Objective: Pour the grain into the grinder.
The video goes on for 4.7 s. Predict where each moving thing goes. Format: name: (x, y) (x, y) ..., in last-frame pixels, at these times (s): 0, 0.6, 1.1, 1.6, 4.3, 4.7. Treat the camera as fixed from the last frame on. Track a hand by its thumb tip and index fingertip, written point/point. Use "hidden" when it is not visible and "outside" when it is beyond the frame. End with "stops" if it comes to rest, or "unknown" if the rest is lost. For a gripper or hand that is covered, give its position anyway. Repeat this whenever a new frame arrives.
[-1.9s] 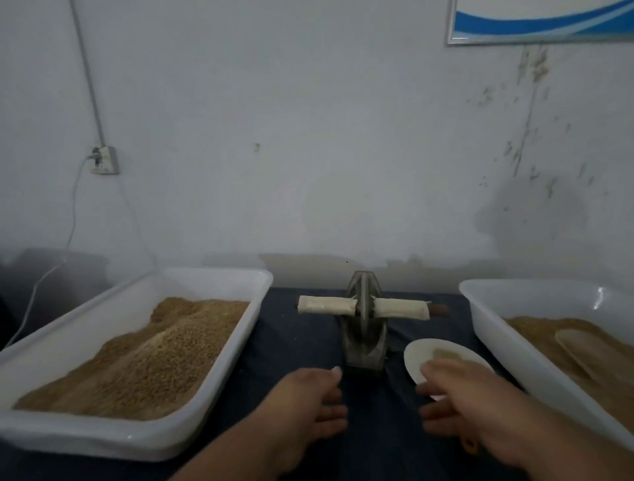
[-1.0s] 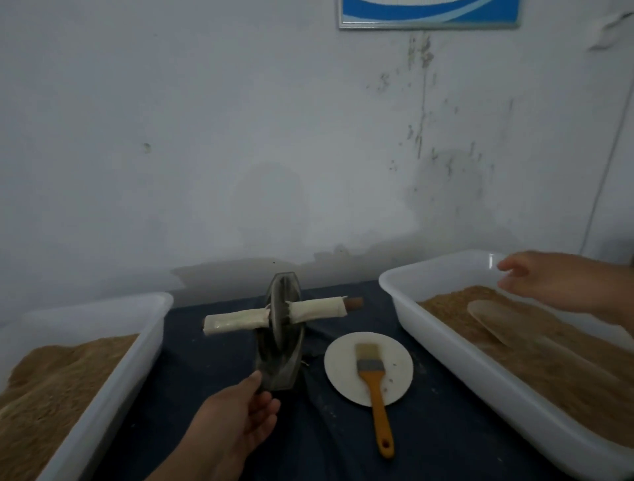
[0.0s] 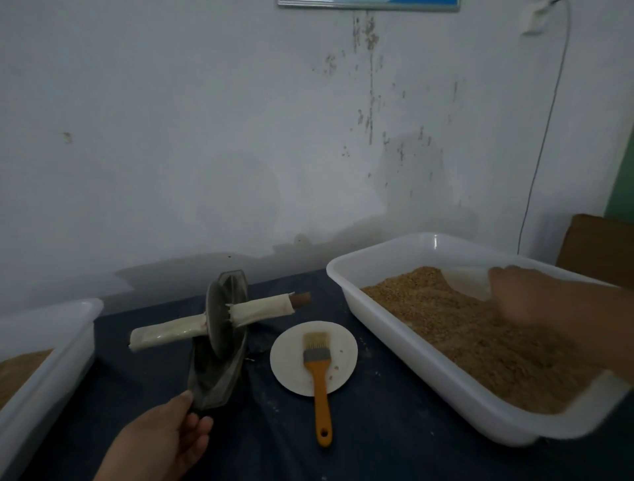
clear plastic scoop: (480, 286) (422, 321) (427, 311) (425, 295) hidden hidden
left hand: (194, 388)/(193, 403) (196, 407)/(195, 425) (197, 407)/(197, 426) (198, 406)/(205, 424) (190, 419)/(201, 431) (183, 416)/(192, 433)
right hand: (507, 289)/(507, 285) (421, 337)/(435, 344) (435, 313)/(440, 324) (433, 298)/(445, 310) unknown

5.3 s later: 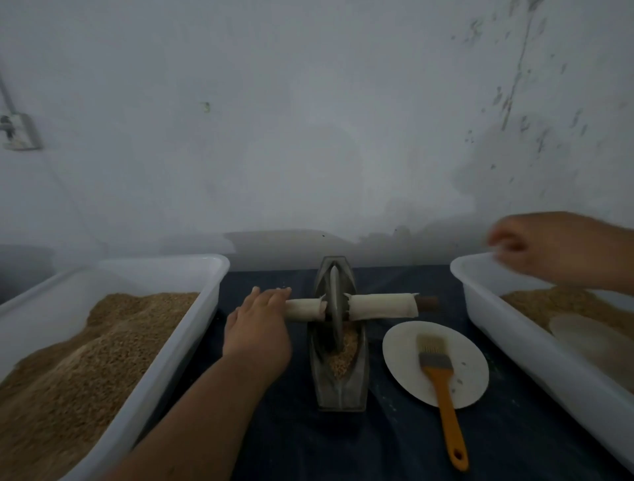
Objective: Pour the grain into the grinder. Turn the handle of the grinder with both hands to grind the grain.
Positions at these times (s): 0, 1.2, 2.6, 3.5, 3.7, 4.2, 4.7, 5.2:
metal grinding wheel with white-wrapped handles: (336, 307) (340, 326) (340, 322) (342, 316) (341, 325) (331, 288) (336, 322) (338, 306)
left hand: (270, 329)/(286, 280) (290, 336)/(290, 294) (299, 308)/(293, 288) (305, 304)/(296, 288) (301, 312)/(295, 310) (297, 274)/(291, 256) (295, 318)/(288, 307) (303, 292)/(293, 279)
right hand: (477, 250)/(475, 247) (373, 342)/(370, 329) (366, 305)/(361, 303) (363, 303)/(372, 327) (372, 311)/(368, 326) (348, 264)/(357, 240) (361, 304)/(367, 318) (357, 289)/(361, 277)

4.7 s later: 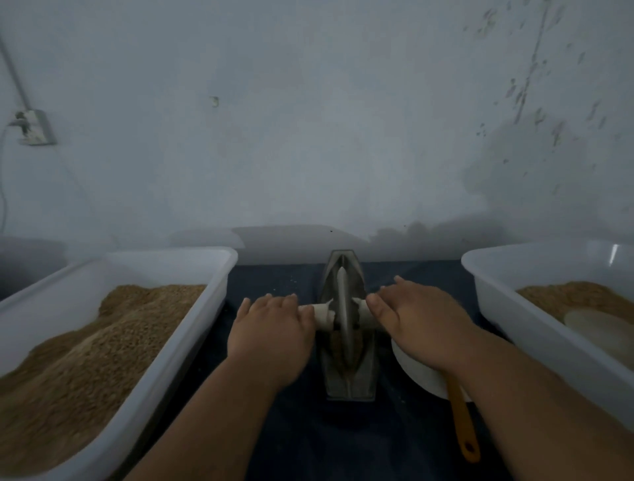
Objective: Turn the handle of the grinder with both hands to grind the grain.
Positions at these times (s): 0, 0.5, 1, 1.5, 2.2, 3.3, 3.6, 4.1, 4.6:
metal grinding wheel with white-wrapped handles: (345, 314) (347, 299) (342, 293) (346, 316) (342, 295) (342, 292) (342, 320) (351, 309) (344, 298)
left hand: (304, 309)/(296, 299) (311, 284)/(301, 272) (310, 282)/(304, 268) (312, 304)/(304, 299) (309, 284)/(303, 270) (309, 278)/(303, 260) (302, 309)/(295, 286) (313, 290)/(302, 276) (309, 286)/(302, 269)
right hand: (371, 295)/(376, 311) (366, 281)/(370, 271) (361, 274)/(370, 290) (380, 298)/(381, 324) (360, 272)/(373, 293) (363, 271)/(369, 256) (372, 308)/(371, 296) (376, 295)/(375, 283) (364, 280)/(371, 280)

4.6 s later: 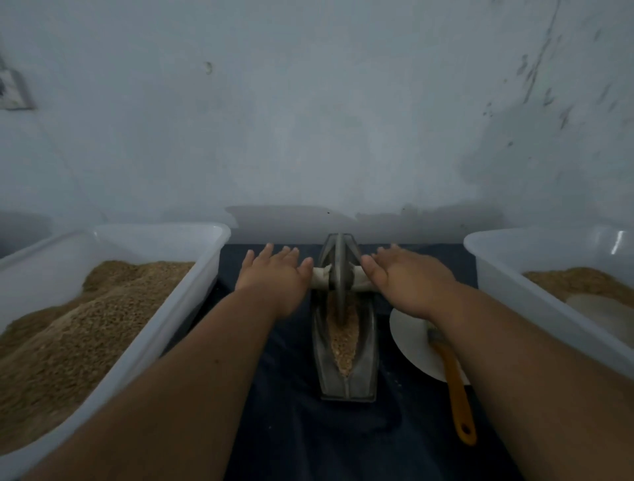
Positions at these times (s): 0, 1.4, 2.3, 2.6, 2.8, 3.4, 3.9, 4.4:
metal grinding wheel with white-wrapped handles: (341, 278) (337, 296) (337, 269) (339, 296) (336, 310) (339, 271) (338, 301) (342, 295)
left hand: (304, 264)/(297, 247) (299, 284)/(290, 269) (300, 271)/(303, 244) (303, 281)/(290, 267) (293, 305)/(284, 277) (304, 273)/(308, 244) (302, 287)/(292, 275) (306, 283)/(291, 263)
right hand: (363, 258)/(369, 260) (365, 278)/(377, 303) (357, 246)/(365, 232) (366, 276)/(386, 309) (378, 292)/(367, 292) (364, 251)/(370, 234) (369, 285)/(387, 313) (373, 277)/(375, 298)

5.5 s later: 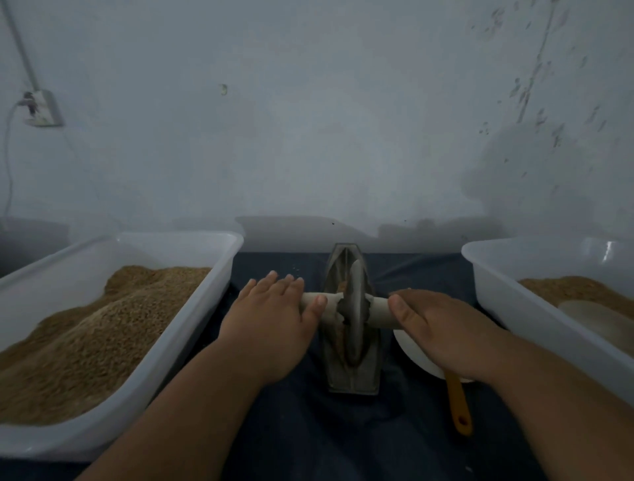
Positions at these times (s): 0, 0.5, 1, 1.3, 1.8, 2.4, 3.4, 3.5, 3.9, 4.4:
metal grinding wheel with white-wrapped handles: (356, 309) (344, 274) (343, 301) (350, 309) (344, 272) (347, 306) (345, 289) (344, 298) (344, 304) (346, 274)
left hand: (319, 298)/(304, 273) (311, 275)/(315, 249) (312, 291)/(295, 279) (318, 302)/(297, 276) (309, 266)/(307, 243) (317, 299)/(296, 293) (308, 282)/(312, 262) (311, 288)/(306, 290) (314, 290)/(299, 308) (315, 257)/(307, 238)
right hand: (397, 298)/(386, 320) (365, 253)/(372, 234) (376, 283)/(380, 302) (392, 299)/(379, 290) (368, 251)/(376, 232) (388, 298)/(381, 282) (369, 270)/(373, 267) (373, 278)/(375, 283) (383, 284)/(371, 281) (370, 255)/(382, 232)

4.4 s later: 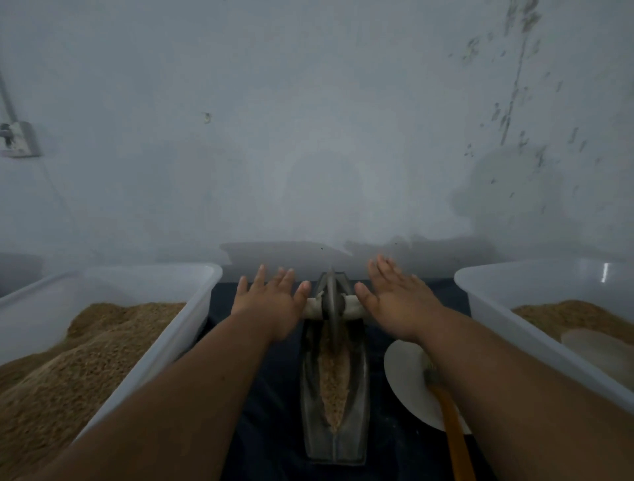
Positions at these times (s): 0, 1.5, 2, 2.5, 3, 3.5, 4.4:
metal grinding wheel with white-wrapped handles: (333, 307) (333, 335) (334, 336) (331, 311) (336, 354) (332, 311) (331, 345)
left hand: (298, 289)/(291, 269) (298, 320)/(289, 302) (300, 323)/(285, 305) (300, 298)/(293, 276) (296, 347)/(284, 315) (305, 297)/(289, 280) (299, 341)/(284, 311)
right hand: (357, 286)/(369, 260) (359, 318)/(380, 349) (362, 318)/(366, 324) (355, 292)/(364, 278) (376, 341)/(384, 368) (356, 293)/(365, 273) (365, 333)/(374, 349)

